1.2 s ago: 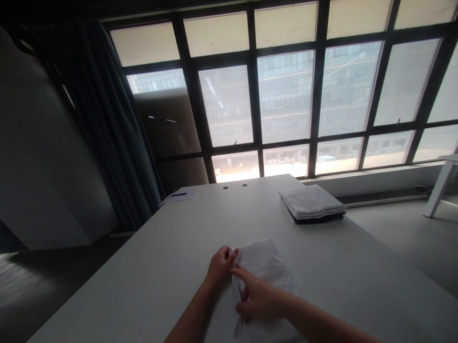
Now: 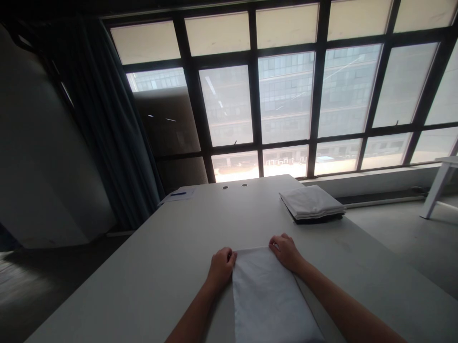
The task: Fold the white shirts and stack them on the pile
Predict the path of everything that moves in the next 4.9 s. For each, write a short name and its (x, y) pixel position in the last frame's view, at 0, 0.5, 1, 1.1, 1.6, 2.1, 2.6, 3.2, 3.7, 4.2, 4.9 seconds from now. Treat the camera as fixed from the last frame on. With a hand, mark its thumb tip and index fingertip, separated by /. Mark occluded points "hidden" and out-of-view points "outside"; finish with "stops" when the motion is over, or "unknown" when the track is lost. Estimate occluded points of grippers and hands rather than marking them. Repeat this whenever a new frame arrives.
white shirt: (268, 293) (271, 300) (271, 286) (259, 275) (241, 259) (240, 253) (248, 241) (248, 239) (246, 239) (256, 253) (293, 300)
left hand: (235, 253)/(233, 261) (236, 254)/(240, 251) (265, 304)/(259, 261) (255, 286)/(248, 253) (250, 271)/(249, 257) (262, 291)/(255, 254) (254, 274)/(260, 267) (246, 273)/(255, 260) (232, 251)/(239, 244) (223, 230)/(225, 228) (286, 308)/(278, 268)
right hand: (272, 246)/(270, 247) (259, 267)/(256, 249) (283, 238)/(282, 226) (279, 239)/(276, 227) (263, 260)/(256, 247) (261, 260)/(255, 242) (264, 254)/(261, 241) (260, 260)/(258, 259) (269, 249)/(264, 243) (277, 230)/(270, 231) (272, 246)/(269, 245)

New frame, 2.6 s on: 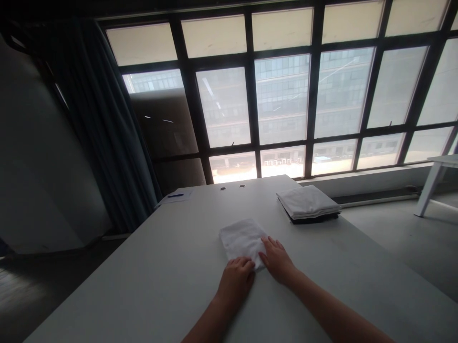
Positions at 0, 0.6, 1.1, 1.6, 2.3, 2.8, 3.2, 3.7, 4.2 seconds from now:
white shirt: (245, 242) (245, 239) (244, 240) (252, 253) (290, 299) (253, 268) (256, 258) (246, 243) (248, 240)
left hand: (251, 274)/(257, 268) (243, 274)/(252, 261) (229, 252)/(236, 245) (220, 231)/(222, 229) (283, 307)/(275, 268) (252, 268)/(248, 251) (269, 296)/(267, 287) (246, 265)/(247, 264) (236, 265)/(243, 257)
right hand: (261, 254)/(259, 242) (257, 260)/(255, 260) (266, 249)/(261, 243) (273, 230)/(266, 231) (269, 246)/(266, 245) (256, 263)/(255, 248) (272, 245)/(266, 240) (256, 267)/(254, 264) (264, 253)/(259, 252)

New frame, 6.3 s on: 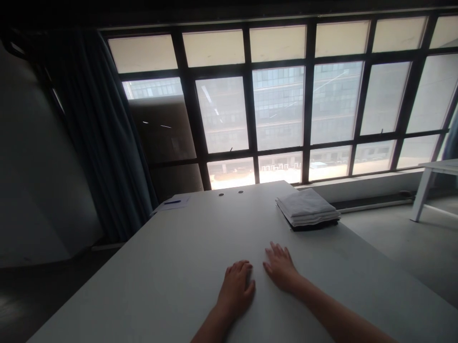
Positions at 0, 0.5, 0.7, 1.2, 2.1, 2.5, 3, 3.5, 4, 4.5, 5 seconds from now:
white shirt: (306, 202) (306, 202) (306, 202) (306, 202) (306, 202) (306, 202) (306, 202) (306, 202) (306, 203) (304, 206) (282, 228)
pile of folded white and black clothes: (311, 218) (311, 218) (311, 218) (311, 218) (311, 218) (311, 218) (311, 218) (311, 218) (311, 219) (309, 222) (287, 250)
right hand: (266, 262)/(266, 249) (254, 279)/(253, 260) stops

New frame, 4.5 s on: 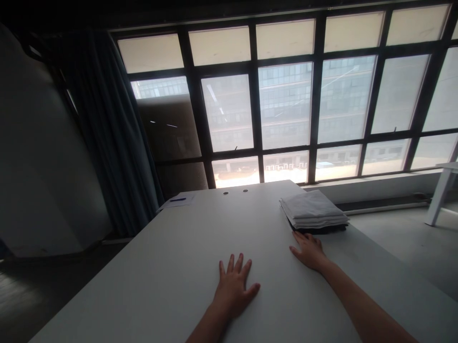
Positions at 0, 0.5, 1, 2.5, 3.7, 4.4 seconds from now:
white shirt: (312, 206) (289, 228) (258, 262) (278, 246) (275, 253) (263, 287)
pile of folded white and black clothes: (316, 223) (294, 250) (262, 300) (272, 305) stops
left hand: (259, 286)/(252, 260) (235, 254)/(233, 241) (224, 250)/(226, 239) (238, 247)/(242, 249) (220, 276)/(228, 277) (221, 287)/(228, 274)
right hand: (293, 247)/(293, 234) (261, 291)/(258, 264) outside/(234, 332) (301, 214)/(301, 221) (321, 203)/(319, 208) (293, 234)/(293, 221)

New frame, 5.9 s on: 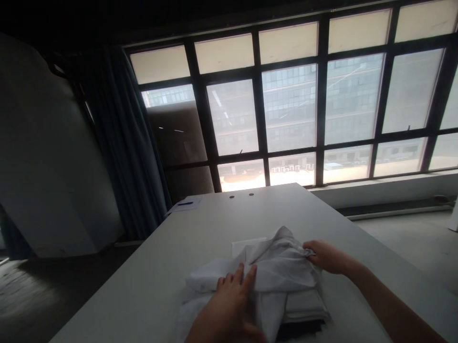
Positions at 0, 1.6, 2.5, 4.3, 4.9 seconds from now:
white shirt: (258, 276) hidden (144, 274) (157, 272) (157, 272)
white shirt: hidden (264, 280) (264, 271) (288, 272) (272, 282)
right hand: (307, 255)/(303, 255) (230, 264)/(228, 250) (269, 318)/(257, 286) (303, 209)/(296, 210) (262, 340)/(255, 292)

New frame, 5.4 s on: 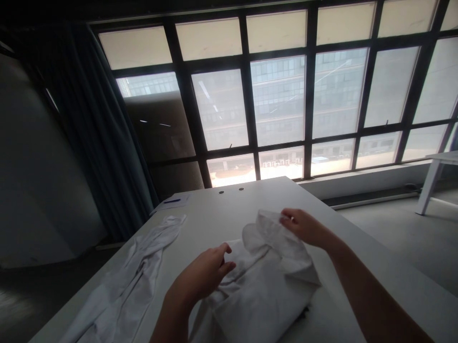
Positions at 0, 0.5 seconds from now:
white shirt: (263, 281) (277, 267)
left hand: (234, 264)/(232, 256) (270, 270)/(286, 255)
right hand: (282, 220)/(283, 226) (307, 197)/(306, 201)

